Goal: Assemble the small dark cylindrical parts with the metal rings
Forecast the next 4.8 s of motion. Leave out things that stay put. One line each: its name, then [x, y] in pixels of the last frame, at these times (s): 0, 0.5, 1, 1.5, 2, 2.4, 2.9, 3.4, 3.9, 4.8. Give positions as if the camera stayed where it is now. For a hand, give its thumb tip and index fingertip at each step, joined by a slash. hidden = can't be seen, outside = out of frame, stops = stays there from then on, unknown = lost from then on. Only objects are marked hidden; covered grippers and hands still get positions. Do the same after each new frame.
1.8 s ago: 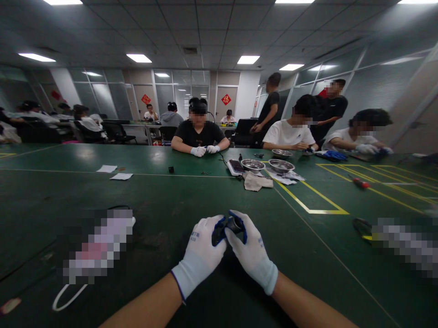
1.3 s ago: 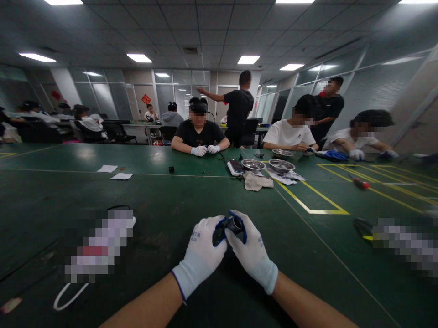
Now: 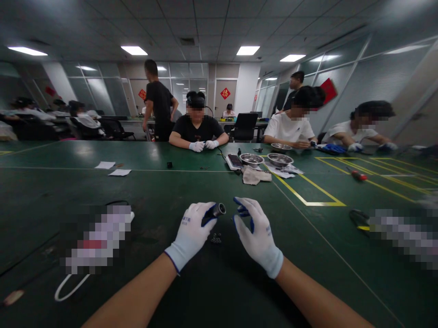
dark cylindrical part with metal end: [217, 210] [211, 215] [222, 216] [213, 216] [213, 217] [212, 219] [208, 218] [211, 217] stops
dark cylinder with metal ring and thin shaft: [242, 210] [235, 216] [228, 216] [236, 210] [242, 205] [247, 205] stops
right hand: [236, 215]/[232, 200] [227, 218]/[223, 207] [221, 217]/[219, 208] [230, 209]/[230, 204] [238, 206]/[240, 200] [245, 204]/[245, 197] [241, 207]/[241, 201] stops

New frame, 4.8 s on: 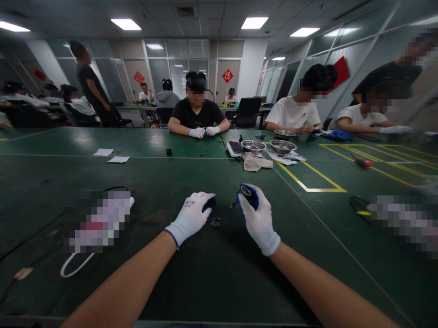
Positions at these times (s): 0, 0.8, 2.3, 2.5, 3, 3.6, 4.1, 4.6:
dark cylindrical part with metal end: [209, 203] [211, 205] [205, 175] [205, 175] [214, 183] [200, 152] stops
left hand: [209, 208]/[215, 196] [205, 207]/[205, 208] [198, 196]/[193, 185] [198, 197]/[195, 188] [216, 192]/[216, 191] [217, 189]/[218, 186] [208, 192]/[215, 188] [212, 212]/[214, 207]

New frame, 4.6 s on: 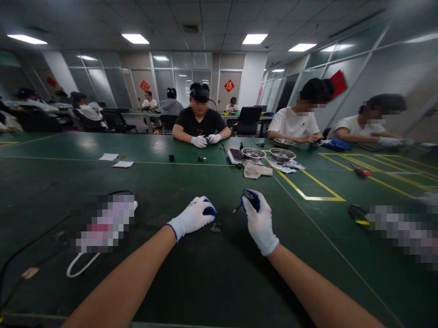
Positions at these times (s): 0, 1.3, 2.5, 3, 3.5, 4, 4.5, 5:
dark cylinder with metal ring and thin shaft: [247, 197] [247, 197] [241, 200] [238, 204] [236, 207] [234, 208] [233, 209] [232, 211]
left hand: [212, 217]/[214, 213] [225, 201]/[227, 201] [224, 204]/[229, 199] [223, 204]/[227, 197] [222, 202]/[227, 196] [223, 205]/[227, 197] stops
right hand: [243, 195]/[243, 192] [243, 197]/[242, 195] [236, 201]/[235, 199] [234, 205]/[232, 202] [231, 211]/[229, 204] [229, 214]/[228, 206] stops

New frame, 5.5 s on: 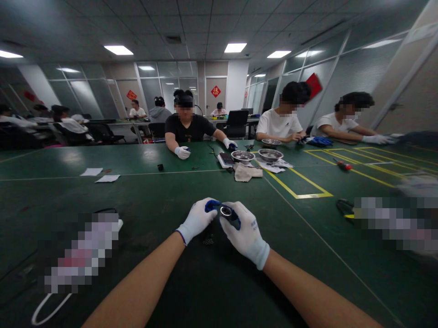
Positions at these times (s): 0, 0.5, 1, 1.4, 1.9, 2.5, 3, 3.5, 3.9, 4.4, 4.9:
dark cylinder with metal ring and thin shaft: [227, 212] [223, 215] [224, 213] [224, 213] [223, 221] [232, 262] [230, 217] [219, 200] [224, 207] [226, 210] [227, 209]
left hand: [218, 211]/[220, 206] [221, 211]/[221, 205] [221, 211]/[221, 207] [222, 211]/[222, 207] [222, 213]/[223, 209] [268, 190]/[269, 187] [216, 199]/[216, 196] [211, 217]/[216, 213] [213, 232]/[214, 226] [214, 231]/[216, 226] [215, 233]/[214, 230]
right hand: [222, 216]/[221, 208] [220, 220]/[217, 210] [222, 218]/[219, 209] [221, 218]/[218, 210] [219, 226]/[215, 214] [221, 270]/[220, 244] [226, 222]/[224, 205] [216, 206]/[219, 198] [221, 213]/[222, 201] [226, 205]/[223, 201] [221, 206]/[224, 203]

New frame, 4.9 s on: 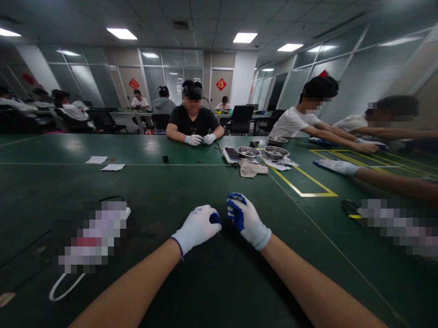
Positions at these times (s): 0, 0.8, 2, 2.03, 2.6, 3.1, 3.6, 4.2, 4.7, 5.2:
dark cylinder with metal ring and thin shaft: [233, 204] [233, 204] [228, 208] [228, 209] [228, 213] [227, 217] stops
left hand: [220, 226]/[218, 223] [216, 226]/[218, 224] [214, 211]/[218, 205] [214, 210]/[218, 204] [222, 217]/[225, 213] [224, 215]/[222, 214] stops
right hand: [228, 201]/[230, 197] [224, 206]/[225, 203] [221, 210]/[219, 203] [221, 210]/[218, 203] [216, 219]/[219, 217] [218, 220]/[216, 216] stops

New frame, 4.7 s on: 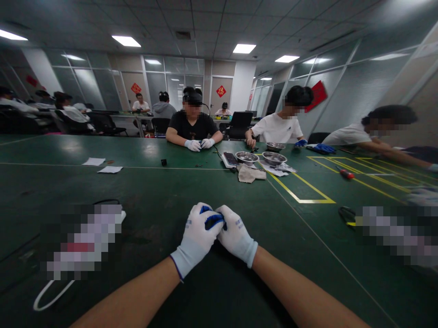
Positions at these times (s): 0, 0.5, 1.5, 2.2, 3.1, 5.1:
dark cylinder with metal ring and thin shaft: [223, 221] [223, 221] [227, 213] [230, 210] [205, 202] [209, 191]
dark cylindrical part with metal end: hidden hidden hidden [278, 201] [254, 189] [241, 196]
left hand: [219, 221]/[219, 218] [218, 221]/[219, 220] [212, 218]/[212, 216] [214, 225]/[217, 220] [207, 208]/[205, 194] [215, 200]/[211, 192]
right hand: [214, 222]/[212, 219] [213, 223]/[212, 221] [223, 217]/[220, 212] [222, 209]/[224, 208] [247, 191]/[256, 186] [239, 197]/[238, 190]

